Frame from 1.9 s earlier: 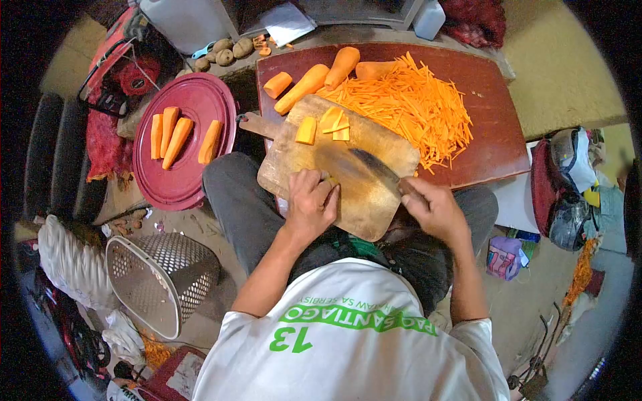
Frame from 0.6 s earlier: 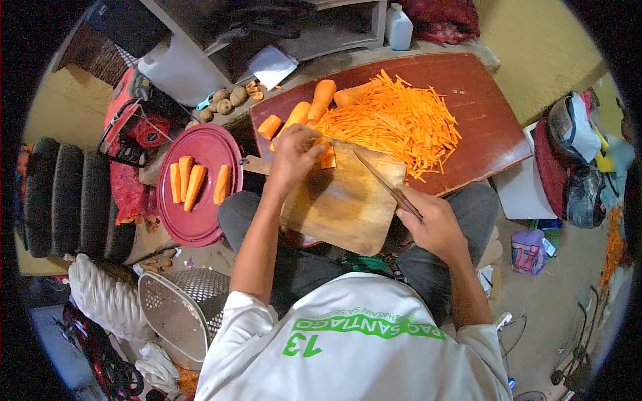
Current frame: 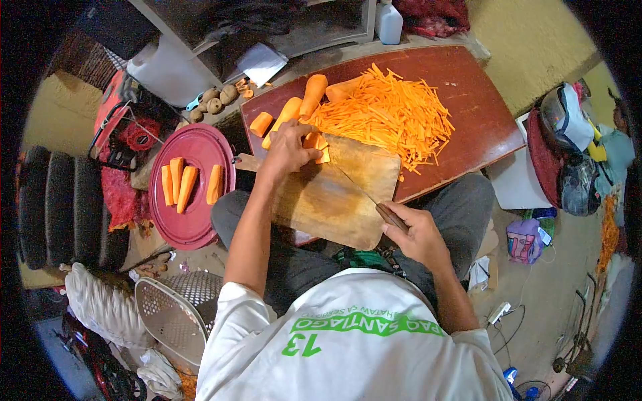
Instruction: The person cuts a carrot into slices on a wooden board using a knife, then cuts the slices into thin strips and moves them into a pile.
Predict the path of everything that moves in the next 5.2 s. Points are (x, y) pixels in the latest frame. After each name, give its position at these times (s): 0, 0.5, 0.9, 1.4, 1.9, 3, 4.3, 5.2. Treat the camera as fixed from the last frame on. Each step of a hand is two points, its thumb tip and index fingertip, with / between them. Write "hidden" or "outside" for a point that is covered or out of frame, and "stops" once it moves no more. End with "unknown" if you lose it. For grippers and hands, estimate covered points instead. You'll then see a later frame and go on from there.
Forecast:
kitchen knife with wooden handle: (371, 198) (374, 198) (376, 199) (372, 213) (365, 207) (346, 195) (344, 202) (357, 212)
small carrot slice: (308, 143) (307, 149) (345, 187) stops
left hand: (318, 154)/(313, 132) (322, 158)/(308, 144) (347, 196)/(339, 180) (342, 220)/(347, 195) (340, 216)/(348, 194) (336, 215)/(342, 197) (336, 216)/(337, 199) (323, 197)/(320, 191)
right hand: (386, 228)/(385, 206) (385, 229)/(386, 206) (386, 224)/(384, 206) (387, 245)/(386, 222) (378, 235)/(377, 218) (361, 224)/(360, 207) (358, 230)/(357, 214) (380, 241)/(376, 223)

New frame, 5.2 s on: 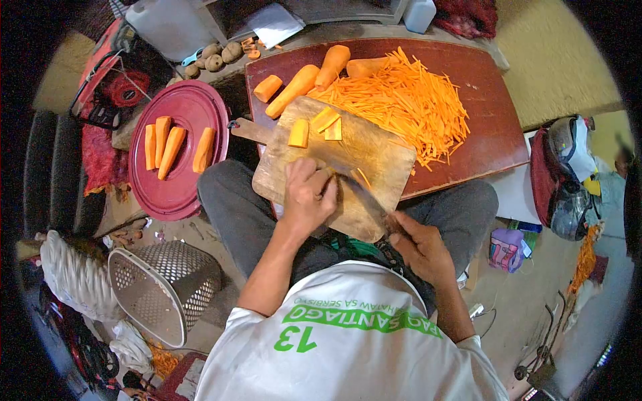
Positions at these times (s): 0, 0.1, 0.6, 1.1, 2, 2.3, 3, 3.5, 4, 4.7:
kitchen knife with wooden handle: (369, 203) (368, 216) (407, 147) (427, 142) (391, 169) (388, 182) (362, 180) (360, 174) (360, 174) (361, 188)
stacked carrot slices: (324, 119) (324, 119) (324, 119) (327, 120) (356, 151) (359, 169) (356, 175) stops
left hand: (333, 181)/(331, 174) (323, 173)/(321, 167) (326, 169)/(324, 159) (333, 136)/(331, 116) (352, 175)/(353, 150) (362, 196)/(362, 177) (353, 205)/(361, 183) (354, 197)/(358, 182) (351, 197)/(356, 181) (346, 198)/(353, 183)
right hand: (391, 238)/(388, 218) (390, 244)/(386, 223) (419, 166)/(418, 146) (435, 169)/(434, 152) (401, 196)/(397, 180) (398, 206)/(392, 190) (375, 212)/(376, 194) (374, 206)/(376, 194) (376, 205)/(378, 193) (376, 220)/(376, 207)

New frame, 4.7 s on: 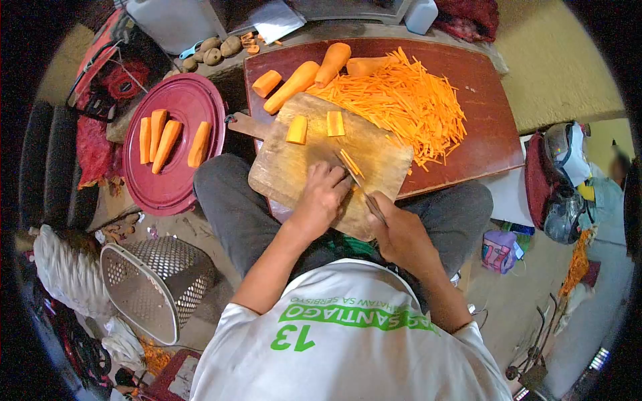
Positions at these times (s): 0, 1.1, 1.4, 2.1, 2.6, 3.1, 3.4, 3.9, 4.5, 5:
kitchen knife with wooden handle: (359, 186) (352, 176) (349, 173) (351, 174) (357, 181) (357, 206) (362, 194) (406, 132) (418, 124) (411, 128)
pile of thin carrot strips: (406, 102) (406, 102) (406, 102) (406, 102) (406, 102) (406, 102) (406, 102) (406, 102) (422, 97) (420, 99)
left hand: (343, 196)/(351, 181) (339, 201)/(345, 184) (340, 200)/(344, 187) (341, 195)/(343, 185) (345, 191)/(345, 182) (311, 168)/(310, 160) (315, 168)/(314, 162) (339, 178)/(338, 176) (412, 107)/(414, 78) (405, 97)/(404, 74)
right hand: (373, 218)/(373, 206) (366, 205)/(365, 188) (363, 201)/(361, 185) (366, 200)/(363, 186) (370, 210)/(367, 191) (374, 233)/(371, 209) (384, 221)/(379, 204) (421, 154)/(416, 135) (426, 147)/(423, 125) (422, 157)/(416, 132)

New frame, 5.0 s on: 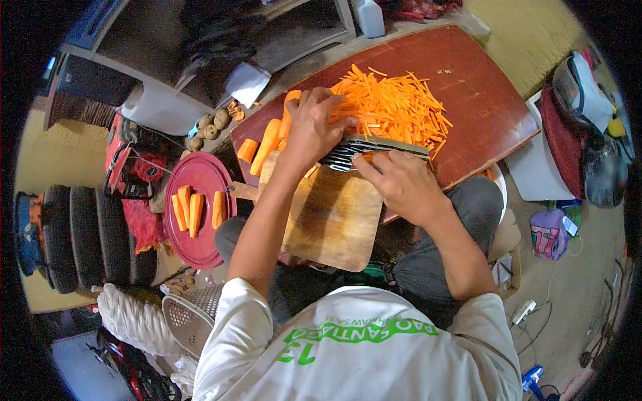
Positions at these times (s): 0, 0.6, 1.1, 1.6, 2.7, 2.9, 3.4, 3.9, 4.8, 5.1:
kitchen knife with wooden handle: (353, 156) (331, 188) (352, 187) (345, 226) (314, 206) (317, 213) (319, 217) (322, 219) (317, 218) (309, 209)
flat carrot slice: hidden hidden (307, 170) (319, 206) (318, 203) (318, 205) (316, 208) (318, 211) stops
pile of thin carrot strips: (391, 108) (379, 117) stops
left hand: (351, 123)/(341, 100) (305, 142)/(295, 128) (309, 179)/(304, 167) (327, 228)/(319, 215) (320, 229)/(321, 212) (318, 228)/(319, 211) (316, 228)/(315, 213) stops
right hand: (377, 181)/(359, 159) (365, 206)/(355, 190) (375, 203)/(376, 192) (363, 252)/(360, 224) (331, 235)/(329, 209) (331, 240)/(331, 217) (334, 248)/(338, 226) (340, 249)/(337, 226) (331, 247)/(332, 226) (324, 233)/(323, 211)

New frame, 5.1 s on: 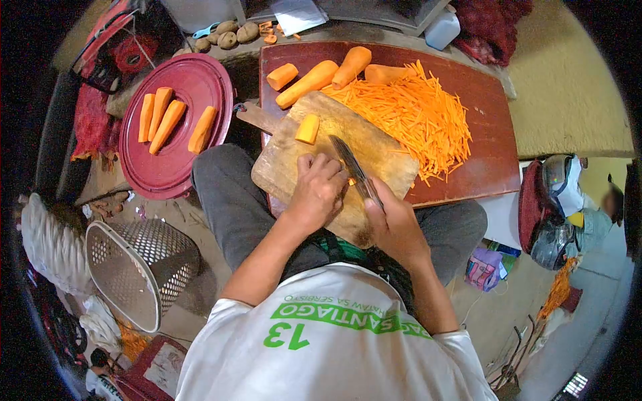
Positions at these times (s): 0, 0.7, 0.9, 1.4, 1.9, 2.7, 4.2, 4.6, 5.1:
kitchen knife with wooden handle: (357, 171) (369, 174) (363, 185) (394, 141) (405, 171) (370, 199) (384, 201) (379, 214) (385, 211)
thick carrot chunk: (308, 128) (308, 128) (308, 128) (309, 127) (314, 135) (346, 177) (357, 179) (355, 178) (353, 175)
flat carrot slice: (351, 180) (347, 164) hidden hidden hidden hidden hidden hidden hidden
left hand: (338, 194)/(345, 177) (339, 186)/(343, 178) (334, 185)/(337, 176) (321, 161)/(320, 139) (320, 156)/(317, 140) (356, 203)/(351, 185) (361, 197)/(359, 176) (357, 202)/(361, 187) (351, 206)/(364, 186)
right hand: (369, 203)/(369, 179) (384, 208)/(383, 182) (379, 219)/(379, 195) (401, 160)/(397, 139) (406, 184)/(406, 159) (380, 237)/(382, 211) (387, 230)/(389, 206) (382, 248)/(387, 223) (393, 246)/(395, 221)

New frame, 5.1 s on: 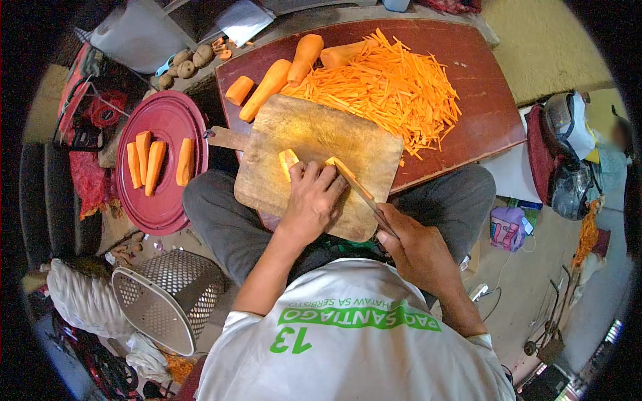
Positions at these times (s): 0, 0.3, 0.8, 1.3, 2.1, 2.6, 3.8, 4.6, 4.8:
kitchen knife with wooden handle: (369, 202) (339, 172) (343, 170) (341, 169) (333, 165) (332, 166) (340, 180) (342, 181) (331, 167)
thick carrot chunk: (334, 168) (335, 172) (333, 166) (333, 167) (330, 168) (330, 170) (339, 185) stops
right hand: (385, 237)/(383, 210) (356, 204)/(354, 182) (359, 197)/(356, 175) (357, 198)/(352, 173) (348, 194)/(346, 173) (347, 195)/(346, 176) (356, 210)/(357, 194) (360, 209)/(358, 191) (349, 193)/(348, 176)

